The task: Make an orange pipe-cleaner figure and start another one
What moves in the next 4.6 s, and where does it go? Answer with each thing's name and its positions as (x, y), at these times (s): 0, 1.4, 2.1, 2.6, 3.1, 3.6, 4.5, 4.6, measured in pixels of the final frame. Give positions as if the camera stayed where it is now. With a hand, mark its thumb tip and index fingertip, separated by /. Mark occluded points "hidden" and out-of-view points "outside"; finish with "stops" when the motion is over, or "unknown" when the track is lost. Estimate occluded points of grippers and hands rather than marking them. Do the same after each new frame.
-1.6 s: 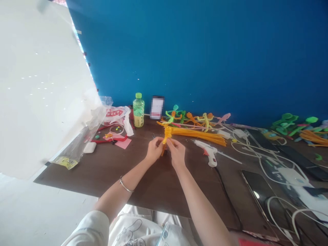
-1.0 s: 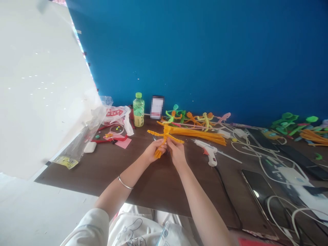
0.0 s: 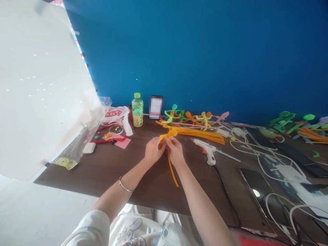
left hand: (165, 145)/(165, 140) (164, 142)/(163, 143) (165, 142)/(166, 145) (163, 139)/(163, 143) (163, 142)/(162, 145) (163, 141)/(164, 140) (163, 144)/(160, 145) (164, 144)/(161, 145)
right hand: (167, 139)/(167, 141) (166, 141)/(163, 140) (167, 139)/(166, 139) (166, 139)/(164, 139) (166, 140)/(165, 143) (168, 138)/(166, 139) (165, 140)/(160, 139) unknown

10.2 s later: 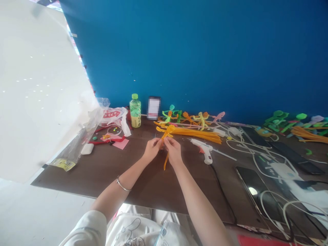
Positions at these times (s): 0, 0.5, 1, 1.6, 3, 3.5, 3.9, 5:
left hand: (163, 140)/(163, 143) (161, 143)/(158, 144) (161, 140)/(161, 141) (162, 139)/(160, 143) (161, 139)/(161, 142) (161, 138)/(160, 142) (160, 142)/(154, 145) (161, 138)/(161, 143)

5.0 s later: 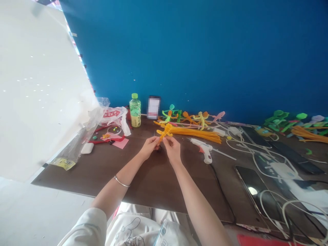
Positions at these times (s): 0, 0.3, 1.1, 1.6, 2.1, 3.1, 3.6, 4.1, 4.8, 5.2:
left hand: (160, 137)/(160, 143) (160, 141)/(158, 144) (163, 140)/(162, 143) (160, 140)/(159, 142) (161, 144)/(158, 146) (162, 141)/(160, 142) (158, 145)/(153, 147) (163, 142)/(162, 141) (160, 137)/(160, 141) (160, 143)/(155, 146)

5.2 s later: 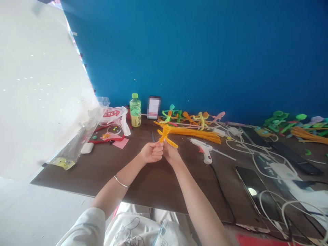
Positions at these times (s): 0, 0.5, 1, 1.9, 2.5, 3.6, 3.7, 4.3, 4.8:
left hand: (160, 143)/(156, 146) (159, 143)/(154, 146) (162, 141)/(162, 146) (162, 139)/(163, 143) (163, 141)/(163, 146) (163, 140)/(163, 140) (163, 142)/(163, 140) (168, 144)/(165, 143) (164, 140)/(163, 142)
right hand: (163, 139)/(161, 141) (165, 140)/(165, 143) (164, 139)/(169, 142) (167, 137)/(169, 137) (167, 137)/(165, 140) (167, 137)/(165, 139) stops

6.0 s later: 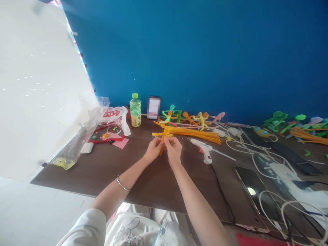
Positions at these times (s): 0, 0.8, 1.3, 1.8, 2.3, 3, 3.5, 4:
orange pipe-cleaner figure: (164, 137) (165, 139) (165, 139) (165, 139) (166, 139) (156, 133) stops
left hand: (166, 141)/(163, 142) (163, 142)/(163, 144) (164, 141)/(163, 145) (165, 140)/(165, 145) (165, 142)/(165, 147) (157, 135)/(155, 135) (153, 133)/(154, 133) (154, 133)/(155, 133)
right hand: (165, 138)/(166, 140) (166, 138)/(161, 138) (165, 138)/(163, 140) (167, 137)/(165, 144) (167, 138)/(165, 145) (171, 135)/(170, 133) (177, 128)/(173, 127) (189, 110)/(186, 110)

